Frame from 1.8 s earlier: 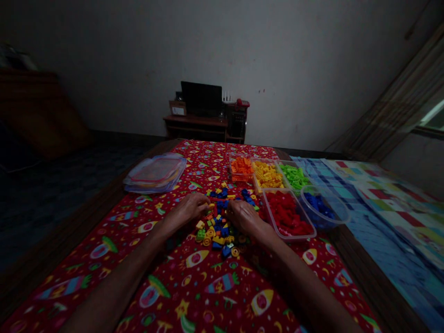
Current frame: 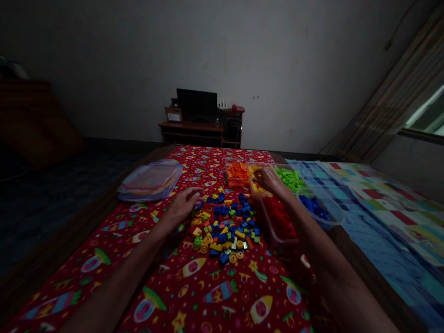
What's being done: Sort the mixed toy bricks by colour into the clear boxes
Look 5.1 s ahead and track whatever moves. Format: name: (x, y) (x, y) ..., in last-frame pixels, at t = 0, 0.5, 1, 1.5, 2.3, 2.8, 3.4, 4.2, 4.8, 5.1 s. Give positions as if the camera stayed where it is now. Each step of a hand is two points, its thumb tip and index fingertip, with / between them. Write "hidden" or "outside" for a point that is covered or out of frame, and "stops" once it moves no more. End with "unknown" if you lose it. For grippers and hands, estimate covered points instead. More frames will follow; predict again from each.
small yellow toy brick: (221, 190) (221, 190) hidden hidden (221, 207) (262, 172) hidden hidden hidden hidden
left hand: (202, 194)/(204, 191) (194, 208)/(197, 207) (197, 214)/(199, 215) (201, 206)/(204, 198) (217, 205)/(215, 198) (203, 201)/(205, 200) (199, 222)/(204, 219) (206, 215)/(209, 215) (210, 209)/(208, 210) (218, 209)/(217, 210)
right hand: (254, 181)/(253, 178) (227, 185)/(225, 189) (217, 196)/(217, 199) (217, 197)/(218, 201) (219, 214)/(216, 214) (262, 169)/(262, 162) (234, 204)/(230, 208) unknown

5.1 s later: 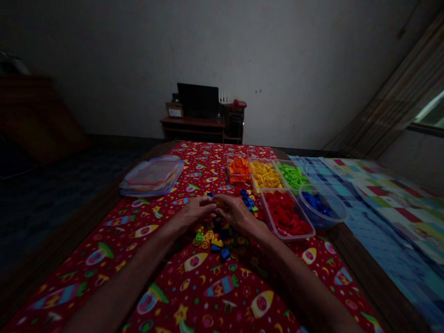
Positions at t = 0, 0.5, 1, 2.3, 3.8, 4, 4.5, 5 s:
pile of mixed toy bricks: (220, 231) (220, 231) (220, 231) (220, 231) (220, 231) (220, 231) (239, 216) (229, 222)
small bunch of yellow bricks: hidden (221, 204) (272, 168) hidden hidden hidden hidden hidden
small bunch of blue bricks: hidden hidden hidden hidden (222, 206) (233, 193) (320, 182) hidden
left hand: (219, 205)/(218, 206) (220, 201)/(217, 201) (199, 213)/(204, 209) (209, 210)/(215, 205) (221, 203)/(219, 193) (216, 196)/(217, 191) (238, 224)/(245, 218) (255, 253)/(263, 243)
right hand: (218, 209)/(212, 202) (224, 207)/(221, 210) (272, 169)/(270, 166) (236, 212)/(226, 199) (222, 213)/(216, 204) (235, 199)/(231, 191) (316, 186)/(315, 180) (289, 193)/(284, 192)

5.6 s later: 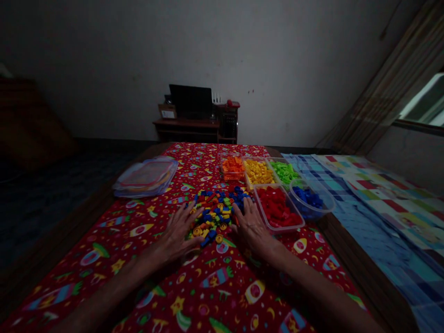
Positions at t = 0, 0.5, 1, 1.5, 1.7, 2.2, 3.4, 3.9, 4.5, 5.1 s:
small bunch of blue bricks: hidden hidden hidden (223, 189) (223, 188) (217, 184) (310, 180) hidden hidden hidden
left hand: (203, 235)/(205, 210) (224, 222)/(219, 195) (206, 196)/(208, 189) (219, 188)/(224, 183) (220, 192)/(224, 186) (213, 178)/(208, 171) (221, 190)/(226, 187) (215, 185)/(218, 184) (215, 194)/(224, 190) (217, 195)/(222, 188)
right hand: (236, 225)/(233, 206) (225, 210)/(226, 195) (224, 195)/(224, 192) (246, 191)/(238, 182) (237, 190)/(231, 187) (223, 183)/(222, 177) (306, 179)/(305, 179) (226, 185)/(228, 185) (227, 190)/(221, 187) (224, 198)/(223, 194)

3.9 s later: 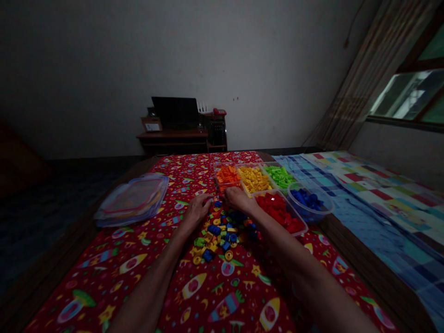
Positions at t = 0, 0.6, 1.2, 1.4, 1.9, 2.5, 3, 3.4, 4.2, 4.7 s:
small bunch of blue bricks: hidden (217, 211) (218, 205) (223, 200) (227, 200) (305, 181) hidden hidden hidden hidden
left hand: (212, 199)/(215, 197) (213, 209)/(222, 202) (216, 210)/(220, 201) (219, 202)/(221, 195) (221, 194)/(223, 194) (219, 196)/(222, 194) (220, 198)/(223, 196) (217, 204)/(220, 201) (215, 208)/(222, 203) (221, 222)/(225, 222)
right hand: (224, 197)/(225, 197) (225, 203)/(219, 200) (223, 211)/(221, 207) (221, 203)/(221, 198) (223, 204)/(222, 198) (300, 182)/(300, 180) (255, 214)/(249, 206) (225, 239)/(222, 220) (237, 207)/(235, 207) (232, 205)/(232, 206)

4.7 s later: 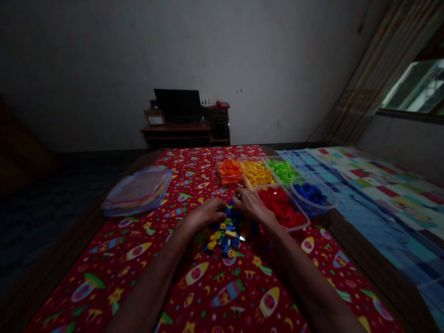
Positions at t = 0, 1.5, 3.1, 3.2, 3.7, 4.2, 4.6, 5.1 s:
small bunch of blue bricks: (237, 195) (249, 187) hidden hidden hidden hidden hidden hidden
left hand: (223, 215)/(226, 214) (223, 191)/(220, 197) (219, 214)/(224, 206) (220, 215)/(225, 209) (223, 212)/(225, 211) (223, 208)/(222, 206) (221, 206)/(219, 205) (223, 208)/(221, 208)
right hand: (234, 198)/(234, 200) (244, 191)/(243, 187) unknown

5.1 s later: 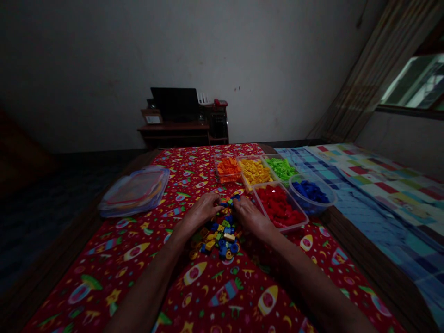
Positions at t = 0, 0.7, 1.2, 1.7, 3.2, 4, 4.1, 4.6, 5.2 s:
small bunch of blue bricks: (235, 198) (234, 200) (280, 175) hidden hidden hidden hidden hidden hidden
left hand: (221, 207)/(220, 207) (230, 201)/(225, 209) (223, 197)/(221, 204) (233, 210)/(236, 202) (213, 199)/(217, 198) (217, 192)/(216, 201) (217, 192)/(217, 200) (225, 213)/(228, 208) (221, 206)/(228, 191)
right hand: (240, 213)/(232, 206) (231, 208)/(225, 203) (279, 180)/(271, 175) (276, 185)/(267, 181) (233, 200)/(230, 199) (228, 193)/(221, 192) (227, 193)/(221, 192) (232, 191)/(226, 190) (233, 191)/(226, 189)

